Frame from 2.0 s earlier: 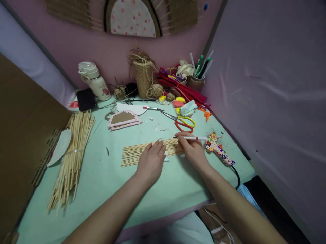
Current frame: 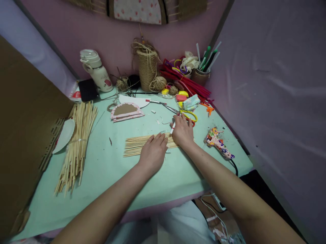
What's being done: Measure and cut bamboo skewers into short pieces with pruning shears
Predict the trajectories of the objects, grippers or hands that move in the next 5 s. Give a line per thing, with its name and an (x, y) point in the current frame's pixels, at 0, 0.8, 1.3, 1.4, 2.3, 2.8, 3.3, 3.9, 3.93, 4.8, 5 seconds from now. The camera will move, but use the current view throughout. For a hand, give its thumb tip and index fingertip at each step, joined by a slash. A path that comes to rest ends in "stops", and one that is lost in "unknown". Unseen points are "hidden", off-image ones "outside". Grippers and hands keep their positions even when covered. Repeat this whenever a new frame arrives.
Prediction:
white marker with red tip: (173, 126) (173, 126) (174, 126) (175, 125) (226, 125) (187, 130) (184, 132) (181, 135) (181, 135) (182, 149) (184, 155)
right hand: (173, 123)/(173, 118) (173, 123)/(173, 118) (173, 123)/(173, 117) (175, 121)/(175, 115) (215, 118)/(211, 119) (180, 128)/(178, 129) (179, 131)/(176, 133) (176, 133)/(173, 135) (176, 133)/(173, 134) (176, 147)/(173, 148) (177, 153)/(174, 153)

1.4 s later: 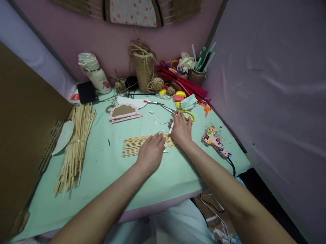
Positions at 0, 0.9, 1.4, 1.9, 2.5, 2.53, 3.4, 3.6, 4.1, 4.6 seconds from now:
white marker with red tip: (172, 125) (220, 124) (183, 130) (181, 132) (178, 135) (178, 135) (179, 148) (181, 155) (188, 163) (189, 162)
clear plastic protractor: (163, 142) (163, 142) (163, 142) (163, 142) (163, 142) (163, 142) (163, 142) (163, 142) (163, 144) (150, 129)
left hand: (164, 145)/(165, 139) (163, 145)/(165, 139) (164, 145)/(165, 140) (164, 146)/(166, 140) (164, 147)/(165, 141) (164, 147)/(165, 141) (165, 147)/(166, 141) (165, 147)/(166, 141) (164, 146)/(166, 141) (149, 132)/(150, 122)
right hand: (172, 121)/(172, 115) (210, 117)/(206, 118) (177, 128)/(175, 129) (176, 131)/(174, 133) (173, 133)/(171, 135) (173, 133)/(171, 134) (173, 147)/(170, 147) (174, 153)/(172, 152) (181, 160)/(177, 158) (182, 160)/(178, 153)

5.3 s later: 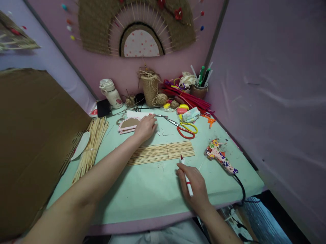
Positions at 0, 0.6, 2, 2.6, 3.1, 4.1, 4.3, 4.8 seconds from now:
white marker with red tip: (186, 177) (184, 173) (182, 133) (181, 135) (175, 138) (195, 82) (209, 85) (204, 78)
small white marker cap: hidden hidden (154, 123) (158, 137) (158, 141) hidden hidden hidden
clear plastic protractor: (155, 127) (144, 129) stops
left hand: (156, 124)/(157, 122) (145, 149)/(149, 146) (152, 125)/(155, 122) (158, 140)/(157, 136) (159, 144)/(157, 140) (148, 143)/(148, 140) (144, 142)/(146, 139) (138, 138)/(140, 135)
right hand: (181, 173)/(177, 166) (179, 172)/(176, 162) (176, 128)/(172, 124) (178, 128)/(170, 134) (171, 131)/(165, 139) (198, 92)/(196, 98) (207, 89)/(210, 89) (202, 78)/(209, 71)

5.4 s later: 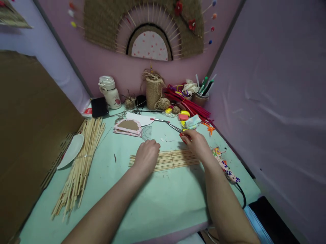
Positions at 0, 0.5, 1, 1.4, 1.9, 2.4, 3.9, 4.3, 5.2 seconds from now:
single bamboo skewer: hidden (139, 155) (139, 150) (146, 148) (146, 149) (123, 126) (114, 135) (116, 135) (141, 125)
green and black pruning shears: (205, 86) (205, 86) (205, 86) (205, 86) (208, 75) (176, 101) (145, 149) (146, 147) (166, 143)
left hand: (156, 149)/(157, 153) (154, 146)/(159, 147) (142, 150)/(149, 149) (142, 152)/(149, 152) (144, 151)/(151, 151) (137, 144)/(137, 139) (131, 140)/(134, 147) (137, 141)/(134, 145) (135, 137)/(139, 137)
right hand: (183, 137)/(181, 136) (192, 132)/(188, 132) (211, 113)/(207, 114) (210, 78)/(211, 79) (213, 68)/(214, 67) (197, 104)/(198, 110) (146, 167)/(147, 152) (150, 164)/(150, 151) (161, 162)/(164, 136)

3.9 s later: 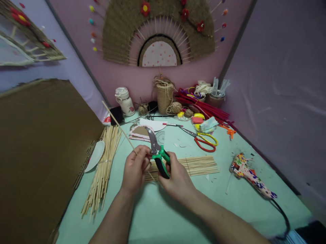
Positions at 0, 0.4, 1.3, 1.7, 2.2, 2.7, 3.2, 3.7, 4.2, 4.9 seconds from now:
single bamboo skewer: (129, 142) (132, 142) (154, 132) (151, 144) (163, 164) (176, 161) (173, 159) stops
green and black pruning shears: (159, 155) (160, 153) (181, 149) (169, 171) (181, 186) (193, 185) (189, 183) (188, 184) stops
left hand: (145, 147)/(149, 154) (151, 149)/(148, 151) (148, 144)/(152, 144) (146, 151)/(151, 148) (160, 164)/(169, 166) (176, 162)/(181, 165) (173, 161)/(177, 164) stops
right hand: (161, 174)/(162, 158) (165, 170)/(164, 157) (176, 169)/(177, 142) (174, 199)/(163, 165) (189, 226)/(174, 200) (197, 224)/(184, 198) (190, 220)/(180, 194) (190, 220)/(182, 201) (189, 220)/(181, 201) (188, 220)/(179, 200)

